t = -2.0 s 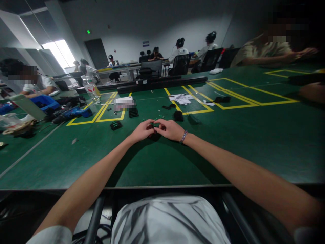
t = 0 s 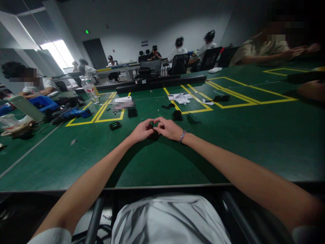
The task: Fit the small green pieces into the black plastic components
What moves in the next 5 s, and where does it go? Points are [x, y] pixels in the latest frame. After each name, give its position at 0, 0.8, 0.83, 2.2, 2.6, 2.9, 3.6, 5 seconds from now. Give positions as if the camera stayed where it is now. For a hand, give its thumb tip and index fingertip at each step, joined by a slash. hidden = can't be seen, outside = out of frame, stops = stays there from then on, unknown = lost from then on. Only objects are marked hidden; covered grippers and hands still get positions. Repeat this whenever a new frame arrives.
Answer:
left hand: [154, 131]/[157, 123] [155, 132]/[159, 127] [155, 132]/[159, 128] [157, 130]/[157, 123] [157, 129]/[157, 124] [155, 126]/[155, 122] stops
right hand: [155, 129]/[154, 124] [156, 128]/[157, 127] [156, 128]/[157, 128] [156, 124]/[159, 125] stops

